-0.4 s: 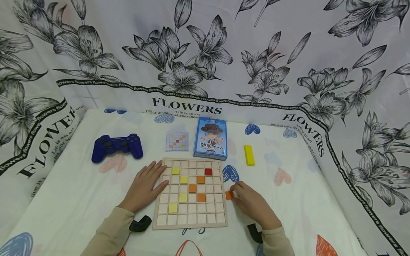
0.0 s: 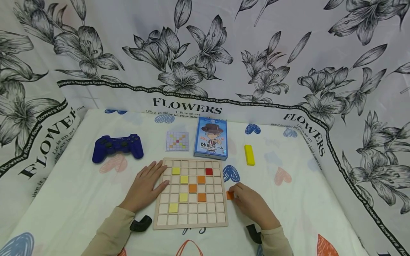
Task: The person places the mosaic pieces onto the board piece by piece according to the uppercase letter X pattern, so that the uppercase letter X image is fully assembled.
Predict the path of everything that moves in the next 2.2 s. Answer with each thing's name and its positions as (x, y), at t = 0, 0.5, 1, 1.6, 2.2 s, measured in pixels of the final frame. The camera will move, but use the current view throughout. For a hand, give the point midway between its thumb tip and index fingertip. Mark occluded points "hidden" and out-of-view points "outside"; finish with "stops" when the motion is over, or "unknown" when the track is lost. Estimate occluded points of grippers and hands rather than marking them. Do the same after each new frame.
orange square mosaic tile: (230, 196) (227, 196) (215, 208) (210, 207) (211, 208)
right hand: (227, 198) (225, 200) (212, 211) (206, 211) (202, 159)

